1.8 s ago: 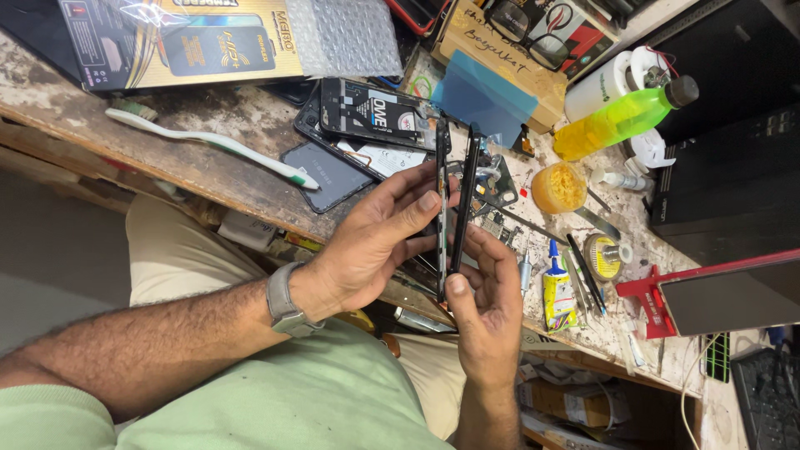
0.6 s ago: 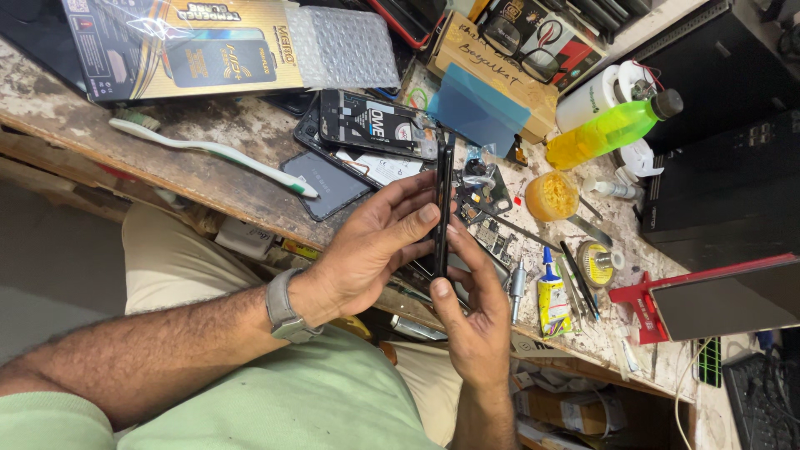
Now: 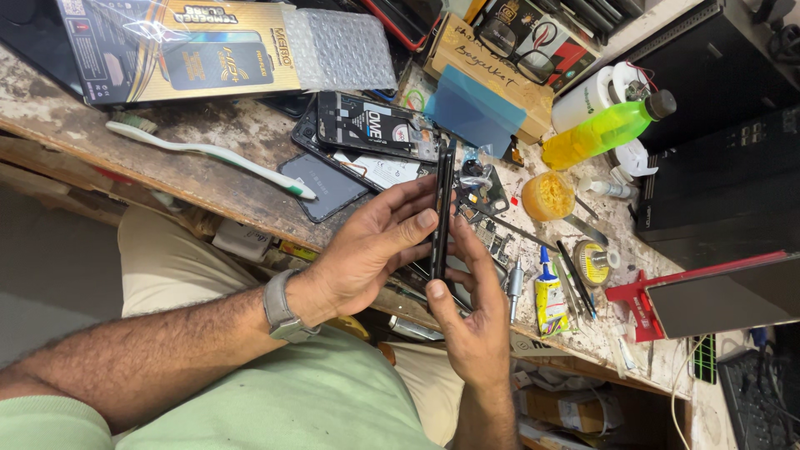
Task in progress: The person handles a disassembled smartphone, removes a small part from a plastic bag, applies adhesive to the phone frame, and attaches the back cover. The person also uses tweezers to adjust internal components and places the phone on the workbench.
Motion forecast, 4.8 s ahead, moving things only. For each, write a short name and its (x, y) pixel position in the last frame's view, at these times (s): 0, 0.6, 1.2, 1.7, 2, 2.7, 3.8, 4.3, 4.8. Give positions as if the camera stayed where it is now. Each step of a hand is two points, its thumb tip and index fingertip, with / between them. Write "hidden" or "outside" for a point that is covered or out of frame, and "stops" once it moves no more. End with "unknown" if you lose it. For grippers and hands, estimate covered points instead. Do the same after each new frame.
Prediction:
opened black smartphone with exposed battery: (440, 209) (435, 213) (418, 214) (402, 182) (397, 186) (382, 188) (399, 279) (405, 280) (423, 275)
black phone rim frame: (448, 209) (439, 214) (418, 214) hidden hidden hidden hidden hidden hidden
left hand: (427, 216)/(441, 183) (413, 210)/(436, 180) (394, 198)/(424, 181) (365, 162)/(413, 146) (360, 162)/(412, 155) (350, 163)/(410, 149) (369, 264)/(406, 251) (389, 278)/(421, 261) (407, 290)/(431, 260)
right hand: (430, 283)/(460, 221) (404, 281)/(455, 219) (378, 277)/(455, 223) (418, 294)/(423, 276) (392, 285)/(379, 283) (440, 270)/(423, 273) (471, 236)/(451, 226) (469, 243)/(454, 227) (465, 249)/(451, 249)

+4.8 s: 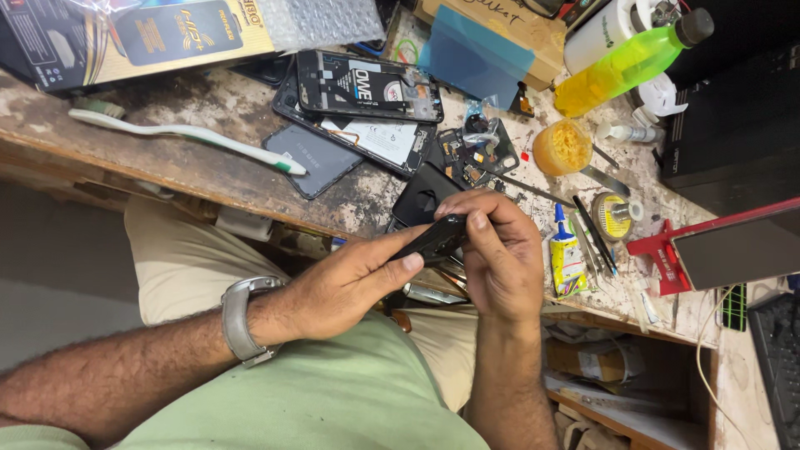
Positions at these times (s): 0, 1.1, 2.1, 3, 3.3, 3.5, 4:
opened black smartphone with exposed battery: (431, 244) (470, 239) (437, 251) (407, 245) (396, 220) (397, 221) (392, 216)
left hand: (415, 261)/(439, 227) (441, 256)/(454, 235) (431, 224)/(424, 232) (406, 164)/(412, 181) (382, 130)/(392, 159) (382, 127)/(398, 154) (369, 121)/(386, 149)
right hand: (474, 214)/(459, 215) (522, 215)/(499, 215) (499, 206)/(477, 198) (496, 191)/(482, 191) (452, 218)/(435, 215) (447, 230)/(434, 235) (438, 234)/(425, 235)

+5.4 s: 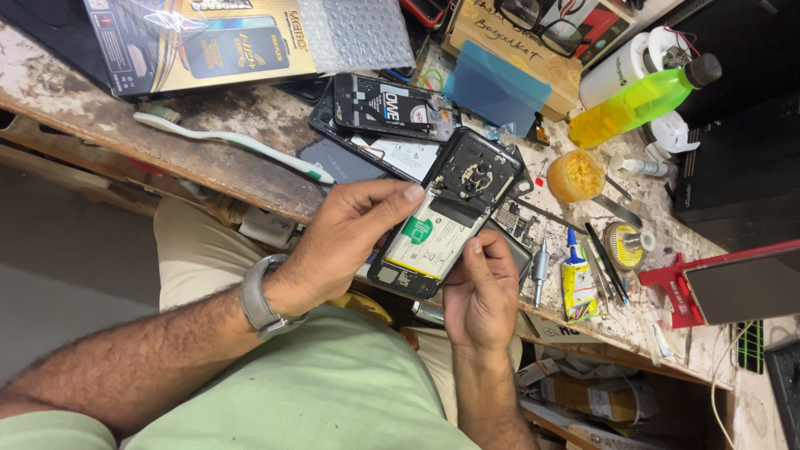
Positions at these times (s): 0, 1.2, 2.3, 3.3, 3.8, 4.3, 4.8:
opened black smartphone with exposed battery: (446, 212) (437, 215) (429, 183) (417, 166) (374, 180) (364, 194) (377, 214)
left hand: (413, 196)/(434, 203) (398, 182)/(426, 190) (390, 170)/(414, 165) (404, 206)/(406, 150) (344, 205)/(365, 163) (329, 215)/(350, 180) (359, 196)/(373, 170)
right hand: (479, 245)/(471, 239) (475, 241)/(465, 242) (454, 246)/(455, 240) (470, 256)/(457, 255) (432, 269)/(415, 264) (421, 283)/(408, 276) (431, 292)/(418, 284)

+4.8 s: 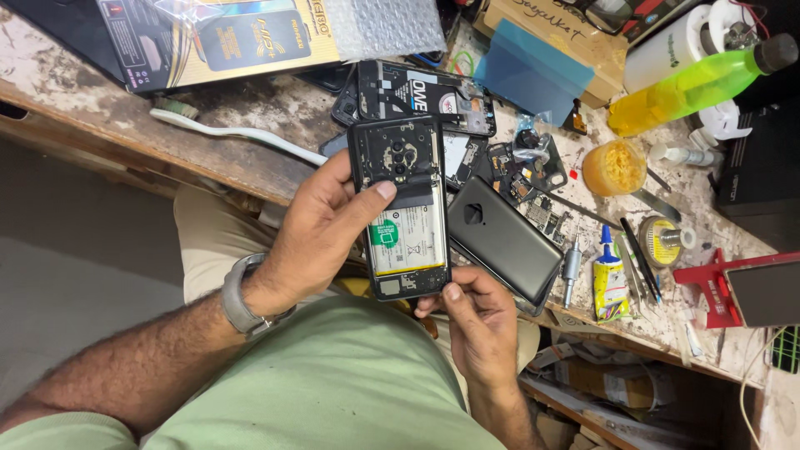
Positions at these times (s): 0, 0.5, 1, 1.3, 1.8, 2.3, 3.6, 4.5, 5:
opened black smartphone with exposed battery: (401, 209) (379, 204) (400, 164) (390, 187) (417, 202) (424, 199) (398, 230) (421, 256) (419, 246)
yellow and white glue tube: (610, 286) (610, 286) (610, 286) (610, 286) (611, 290) (578, 258) (565, 258) (561, 231) (554, 233)
small blue glue cap: (606, 234) (606, 234) (606, 234) (606, 234) (598, 237) (494, 217) (405, 218) (423, 261) (419, 247)
left hand: (384, 192)/(398, 164) (371, 201)/(366, 137) (395, 163)/(383, 97) (386, 181)/(351, 78) (415, 199)/(419, 113) (433, 218)/(445, 179) (412, 232)/(421, 222) (422, 276)/(432, 260) (422, 261)/(430, 248)
right hand: (455, 287)/(441, 279) (440, 290)/(430, 272) (506, 314)/(526, 293) (508, 301)/(524, 286) (592, 297)/(628, 296) (578, 268)/(605, 258) (585, 246)/(563, 233) (564, 207)/(534, 225) (554, 208)/(526, 232)

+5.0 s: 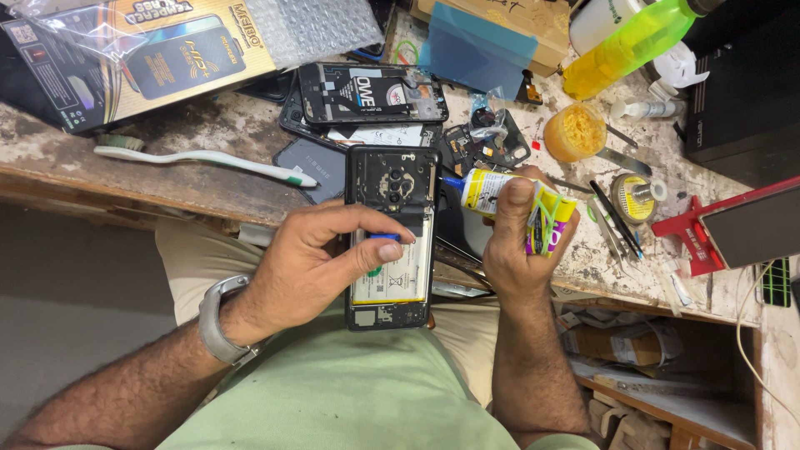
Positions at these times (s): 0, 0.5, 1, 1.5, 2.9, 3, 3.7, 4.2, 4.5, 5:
opened black smartphone with exposed battery: (390, 238) (384, 224) (375, 207) (364, 186) (356, 153) (359, 151) (367, 149) (376, 160) (378, 169) (387, 182)
yellow and white glue tube: (515, 204) (503, 211) (493, 218) (488, 227) (479, 254) (471, 252) (459, 248) (450, 238) (451, 234) (451, 229)
small blue glue cap: (384, 238) (376, 222) (365, 202) (357, 177) hidden hidden hidden hidden hidden hidden
left hand: (395, 252)/(403, 238) (386, 232)/(396, 225) (374, 212)/(387, 207) (360, 187)/(376, 181) (350, 158)/(369, 156) (351, 160)/(372, 160) (365, 166)/(389, 169) (375, 188)/(398, 194) (374, 199)/(397, 205) (382, 218)/(404, 227)
right hand: (516, 179)/(496, 207) (505, 187)/(490, 217) (493, 194)/(484, 223) (491, 203)/(485, 240) (480, 229)/(480, 255) (472, 231)/(477, 257) (461, 224)/(468, 250) (450, 212)/(456, 237) (452, 209)/(458, 239) (448, 204)/(459, 234)

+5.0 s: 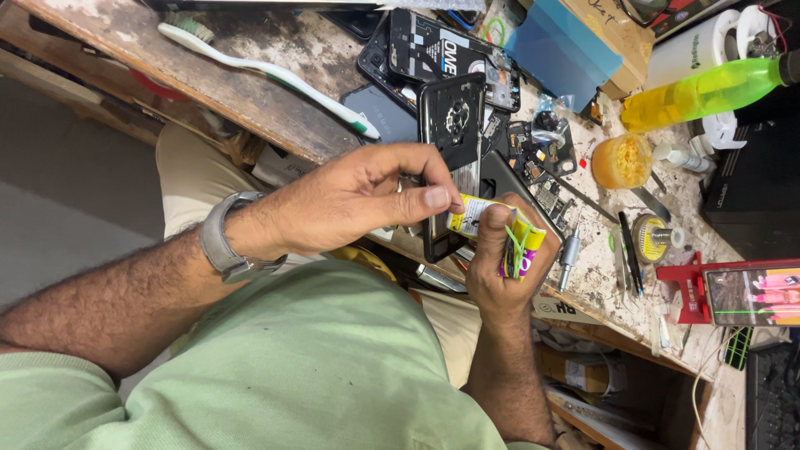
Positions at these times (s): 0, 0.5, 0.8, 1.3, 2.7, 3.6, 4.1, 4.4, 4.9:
opened black smartphone with exposed battery: (451, 162) (455, 186) (454, 197) (457, 208) (458, 217) (464, 194) (466, 194) (465, 192) (456, 191)
yellow and white glue tube: (495, 226) (495, 219) (500, 215) (509, 209) (550, 181) (554, 255) (552, 255) (552, 255) (542, 259)
small blue glue cap: hidden hidden hidden hidden (435, 258) (450, 213) (450, 213) (450, 213) (443, 214)
left hand: (440, 197)/(451, 212) (438, 236)/(452, 242) (439, 250)/(454, 254) (443, 262)/(453, 264) (439, 272)/(448, 278) (458, 230)/(463, 225) (459, 230)/(466, 224) (460, 230)/(464, 226) (452, 229)/(454, 228)
right hand: (497, 201)/(489, 232) (498, 195)/(485, 224) (505, 191)/(494, 221) (515, 182)/(501, 214) (559, 159)/(537, 174) (574, 245)/(546, 224) (568, 247)/(535, 228) (567, 248)/(530, 232) (545, 249)/(521, 244)

